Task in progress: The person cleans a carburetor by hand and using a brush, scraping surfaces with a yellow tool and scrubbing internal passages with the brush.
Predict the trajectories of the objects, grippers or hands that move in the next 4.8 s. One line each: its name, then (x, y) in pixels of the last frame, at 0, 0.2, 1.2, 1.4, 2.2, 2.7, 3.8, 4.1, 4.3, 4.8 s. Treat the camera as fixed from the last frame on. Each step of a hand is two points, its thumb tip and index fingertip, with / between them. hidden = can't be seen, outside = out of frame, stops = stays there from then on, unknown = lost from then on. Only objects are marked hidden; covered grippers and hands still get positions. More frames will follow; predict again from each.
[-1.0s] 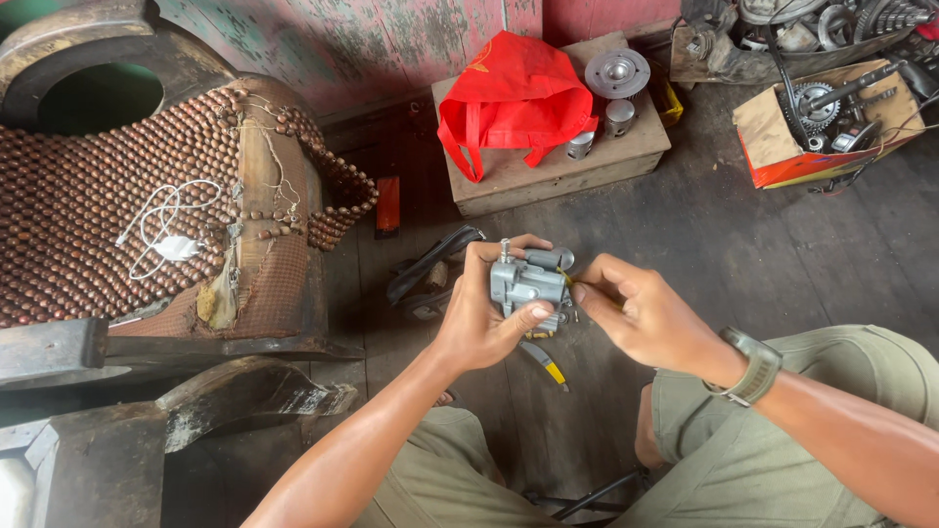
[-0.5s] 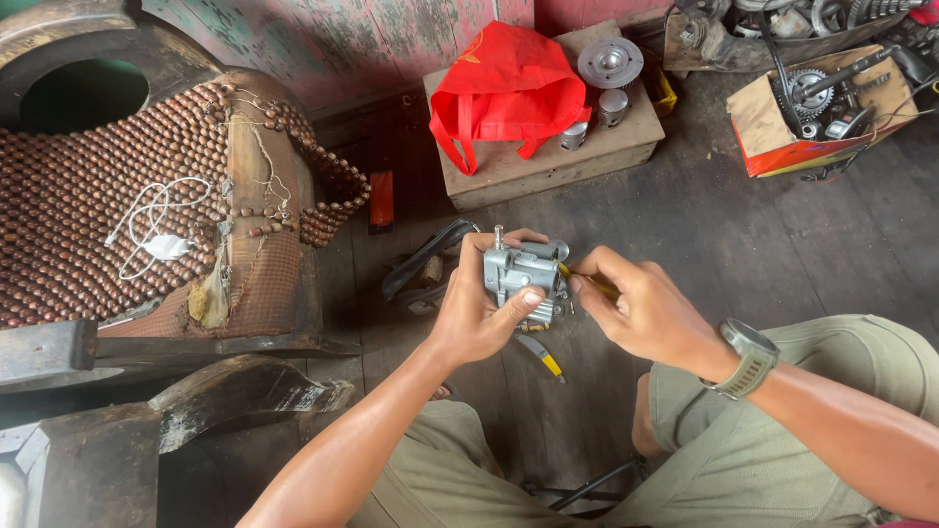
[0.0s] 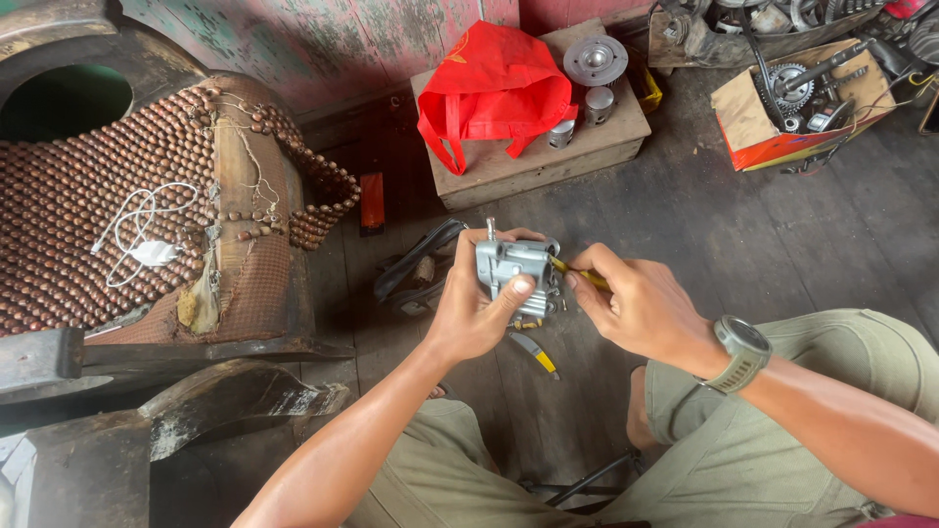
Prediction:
left hand: (538, 281)/(516, 246) (537, 283)/(514, 244) (547, 301)/(527, 239) (551, 303)/(529, 240) (544, 301)/(523, 243) (545, 295)/(525, 240) (554, 309)/(529, 242) (550, 301)/(528, 243) (556, 303)/(530, 240) (559, 311)/(537, 247)
right hand: (575, 276)/(578, 278) (571, 276)/(568, 283) (565, 276)/(562, 290) (565, 274)/(567, 298) (566, 273)/(567, 283) (564, 274)/(573, 296) (572, 275)/(578, 300) (572, 275)/(577, 287) stops

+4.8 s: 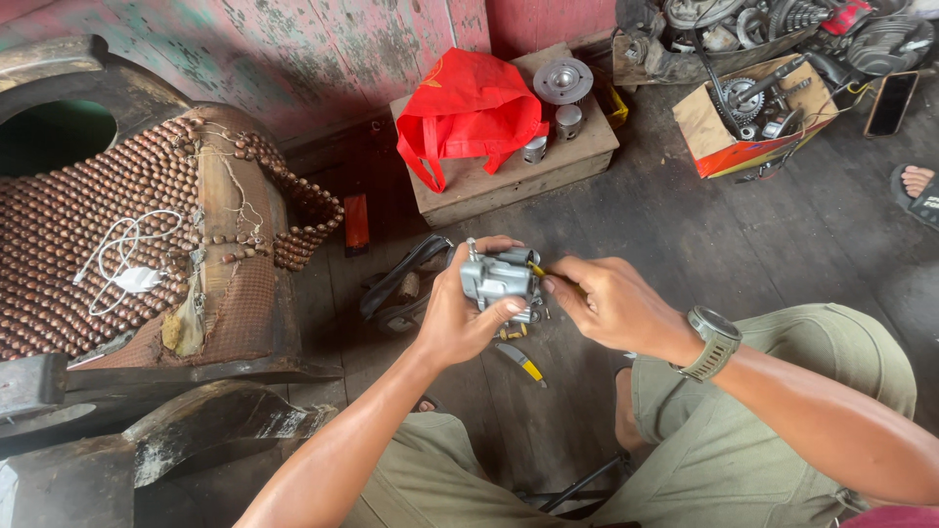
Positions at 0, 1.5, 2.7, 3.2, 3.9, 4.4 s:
gray metal carburetor body: (499, 279) (503, 285) (495, 285) (466, 261) (467, 280) (473, 267)
yellow-handled wire brush: (541, 273) (538, 273) (533, 273) (564, 238) (605, 209) (591, 226)
left hand: (529, 307)/(507, 249) (531, 317)/(504, 254) (527, 309)/(504, 248) (463, 257)/(478, 233) (396, 290)/(472, 216) (412, 275)/(483, 224)
right hand: (548, 279)/(549, 291) (549, 283)/(542, 290) (545, 280)/(541, 283) (569, 253)/(566, 246) (615, 216)/(601, 209) (601, 234)/(603, 215)

